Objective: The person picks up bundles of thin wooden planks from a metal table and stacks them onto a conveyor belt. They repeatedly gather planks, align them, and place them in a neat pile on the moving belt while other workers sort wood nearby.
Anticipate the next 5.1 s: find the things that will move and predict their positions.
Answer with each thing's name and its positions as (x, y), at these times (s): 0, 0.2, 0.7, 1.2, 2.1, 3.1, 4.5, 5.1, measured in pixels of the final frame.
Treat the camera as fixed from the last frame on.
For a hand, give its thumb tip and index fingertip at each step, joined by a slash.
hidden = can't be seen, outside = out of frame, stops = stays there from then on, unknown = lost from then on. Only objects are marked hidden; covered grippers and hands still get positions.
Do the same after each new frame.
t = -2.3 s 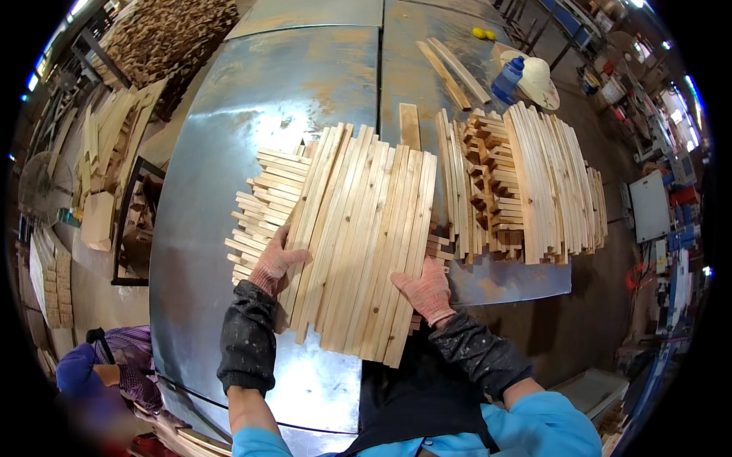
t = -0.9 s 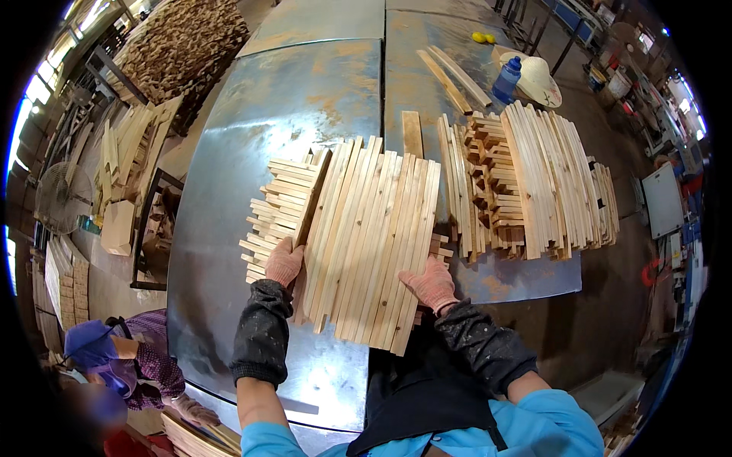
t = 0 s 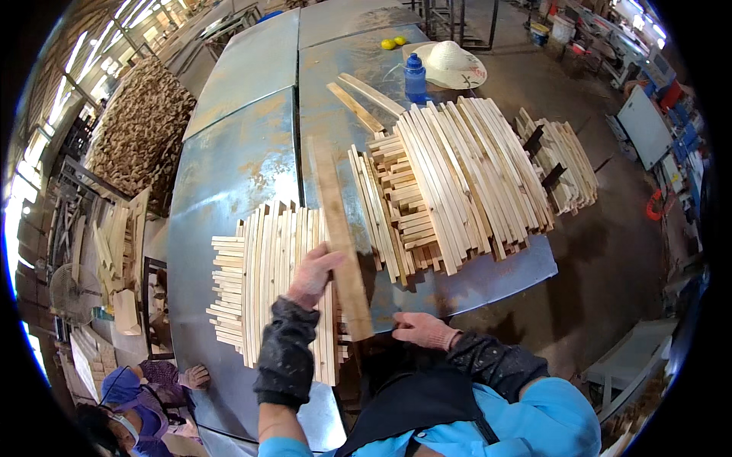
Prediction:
brownish wooden plank: (340, 238) (388, 220) (404, 203) (423, 203) hidden hidden hidden hidden
small bundle of planks: hidden hidden hidden hidden outside outside (470, 454) hidden
left hand: (340, 252)/(346, 247) (390, 235)/(392, 226) (409, 212)/(408, 215) (428, 222)/(422, 221) (369, 422)/(368, 422) (397, 446)/(401, 451) (518, 355)/(515, 350) (510, 371)/(506, 365)
right hand: (396, 335)/(395, 319) (429, 324)/(430, 313) (450, 315)/(448, 303) (448, 318)/(449, 309) (412, 353)/(403, 339) (394, 456)/(385, 453) (478, 440)/(465, 438) (443, 413)/(432, 409)

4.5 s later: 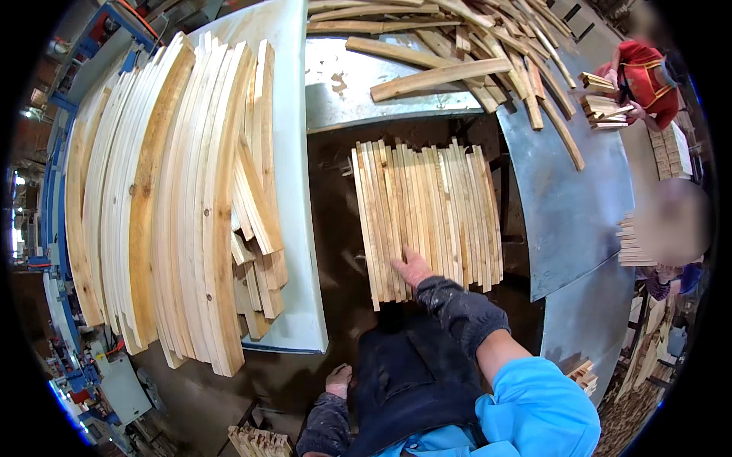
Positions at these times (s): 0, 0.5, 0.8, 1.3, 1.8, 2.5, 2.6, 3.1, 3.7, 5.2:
thin wooden plank: (440, 77) (440, 77) (440, 77) (440, 77) (440, 77) (408, 91) (406, 105) (392, 133) (396, 130) (424, 146)
thin wooden plank: (403, 54) (403, 54) (403, 54) (403, 54) (403, 54) (403, 54) (403, 54) (405, 56) (424, 112) (424, 147)
left hand: (349, 366)/(348, 362) (355, 346)/(357, 348) (357, 338)/(361, 341) (356, 331)/(359, 335) (413, 318)/(411, 316) (463, 201)/(453, 198) (458, 184)/(450, 181) (438, 196)/(430, 189) (441, 197)/(430, 191) (462, 211)/(455, 214)
right hand: (393, 262)/(405, 254) (438, 309)/(444, 301) (456, 309)/(459, 306) (464, 273)/(467, 267) (480, 106)/(479, 88) (456, 122)/(457, 127) (447, 143)/(446, 150) (458, 84)/(463, 67) (469, 159)/(450, 168) (484, 128)/(492, 103)

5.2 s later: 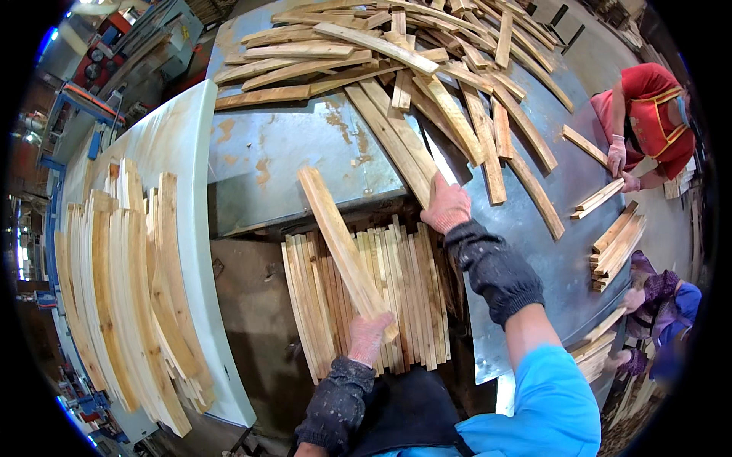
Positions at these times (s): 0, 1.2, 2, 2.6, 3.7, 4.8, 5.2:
thin wooden plank: (347, 251) (342, 251) (346, 255) (346, 257) (326, 292) (336, 332) (366, 327)
thin wooden plank: (351, 248) (347, 249) (350, 253) (350, 257) (331, 292) (343, 333) (371, 328)
pair of wooden planks: (398, 139) (385, 238) (375, 237) (377, 245) (364, 281) (354, 330) (382, 330)
left hand: (389, 315)/(386, 313) (386, 314)/(383, 305) (381, 312)/(382, 307) (377, 317)/(381, 314) (369, 358)/(363, 351) (361, 401)/(355, 380) (369, 401)/(367, 382)
right hand: (427, 214)/(440, 179) (406, 307)/(395, 309) (385, 316)/(398, 291) (402, 316)/(392, 317) (374, 336)/(386, 308) (352, 372)/(359, 353) (477, 315)/(483, 310)

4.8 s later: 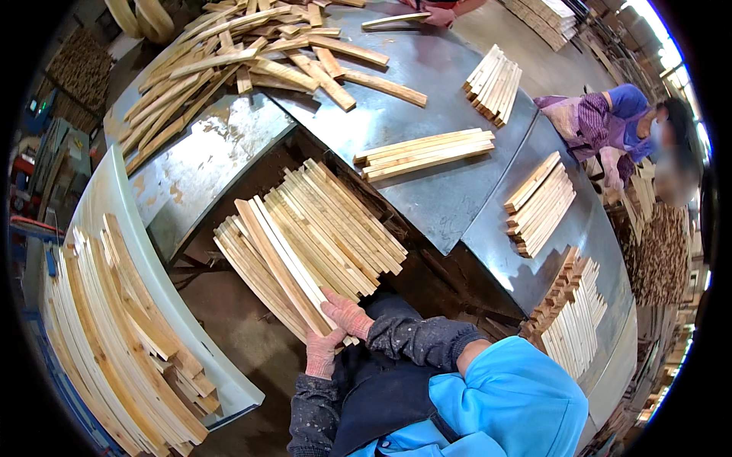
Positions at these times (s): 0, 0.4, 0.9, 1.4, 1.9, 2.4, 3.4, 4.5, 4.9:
thin wooden plank: (280, 270) (299, 250) (294, 279) (270, 292) (270, 314) (281, 305) hidden hidden hidden
thin wooden plank: (286, 267) (303, 249) (299, 277) (275, 289) (274, 311) (284, 301) hidden hidden hidden
pair of wooden planks: (296, 263) (313, 246) (305, 272) (281, 283) (279, 306) (288, 294) hidden hidden hidden
bundle of pale planks: (426, 154) (426, 154) (425, 160) (424, 174) (304, 241) (290, 250) hidden hidden hidden
long curved wooden plank: hidden hidden hidden hidden hidden hidden (89, 346) (88, 399) (85, 393)
left hand: (345, 327)/(330, 313) (352, 321)/(339, 305) (359, 334)/(335, 322) (338, 338)/(317, 325) (338, 357)/(320, 349) (348, 360)/(325, 349) outside/(162, 451) outside/(124, 451) outside
right hand: (322, 305)/(322, 290) (394, 196)/(403, 194) (421, 148)/(443, 151) (423, 158)/(441, 146) (314, 254)/(312, 219) (296, 271)/(291, 238) (104, 396)/(91, 360) (114, 432)/(95, 405) (153, 348)/(142, 319)

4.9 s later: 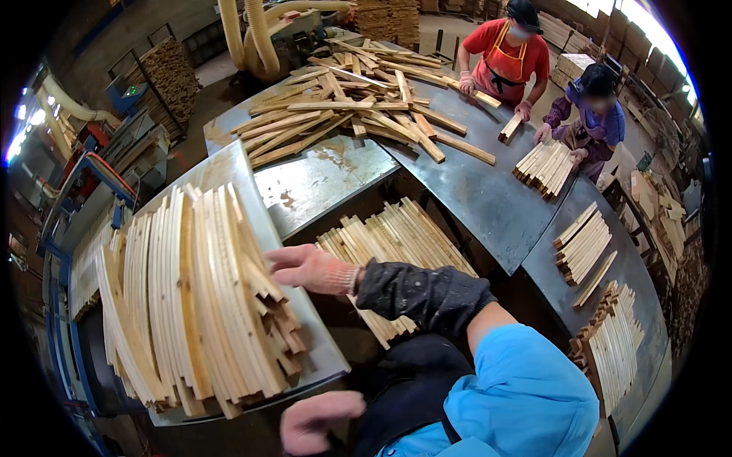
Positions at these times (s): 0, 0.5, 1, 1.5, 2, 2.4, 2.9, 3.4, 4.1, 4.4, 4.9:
curved tan wooden plank: (390, 126) (390, 126) (381, 122) (376, 127) (427, 176) (400, 197) (384, 208) (404, 256) (406, 251) hidden hidden
pale thin wooden plank: hidden (375, 138) (375, 138) (371, 146) (416, 182) (387, 205) (376, 218) (351, 245) (356, 252) (357, 245) (375, 199)
left hand: (328, 438)/(351, 405) (404, 300)/(406, 305) (411, 295)/(416, 304) (416, 315)/(414, 317) (431, 274)/(429, 272) (413, 228)/(407, 232) (400, 240)/(396, 242) (381, 269)/(374, 264) (385, 277)/(380, 273) (395, 269)/(389, 273) (399, 226)/(387, 231)
right hand: (276, 278)/(266, 258) (404, 192)/(408, 187) (403, 153)/(408, 134) (399, 158)/(405, 149) (453, 226)/(451, 228) (427, 250)/(424, 257) (407, 250)/(415, 263) (443, 299)/(444, 291) (410, 260)/(410, 258) (400, 157)/(404, 143) (389, 157)/(393, 148)

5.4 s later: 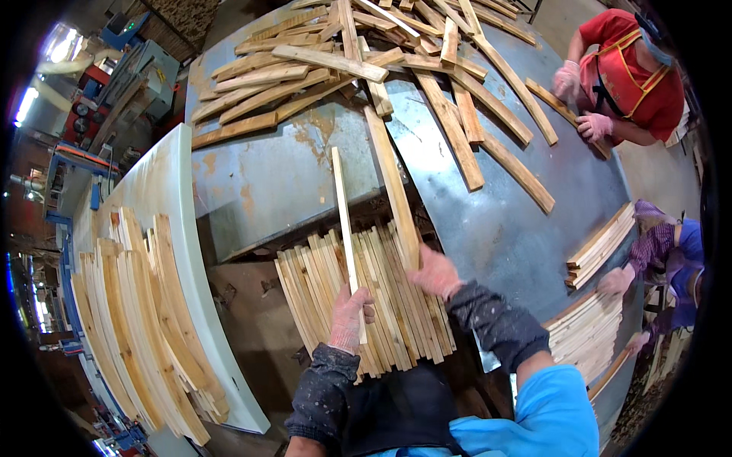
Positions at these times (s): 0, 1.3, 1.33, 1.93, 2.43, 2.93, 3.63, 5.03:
pale thin wooden plank: (348, 242) (357, 262) (359, 261) (355, 265) (350, 265) (337, 280) (339, 275) (350, 263)
yellowish wooden plank: (395, 189) (368, 258) (371, 258) (367, 264) (359, 267) (347, 281) (353, 272) (360, 258)
reddish-brown wooden plank: (451, 128) (428, 146) (431, 152) (421, 211) (412, 230) (256, 59) stops
curved wooden plank: (515, 168) (515, 168) (515, 168) (515, 168) (515, 168) (515, 168) (488, 152) (370, 252)
left hand: (363, 288)/(365, 284) (389, 312)/(383, 302) (390, 312)/(384, 302) (385, 311)/(378, 299) (379, 323)/(373, 309) (364, 331)/(361, 320) (372, 335)/(369, 324) (384, 315)/(377, 301)
right hand: (407, 271)/(419, 252) (438, 220)/(442, 206) (436, 230)/(436, 216) (426, 288)/(419, 279) (421, 314)/(414, 312) (343, 153)/(372, 122) (514, 211)/(527, 190) (442, 181)/(462, 162)

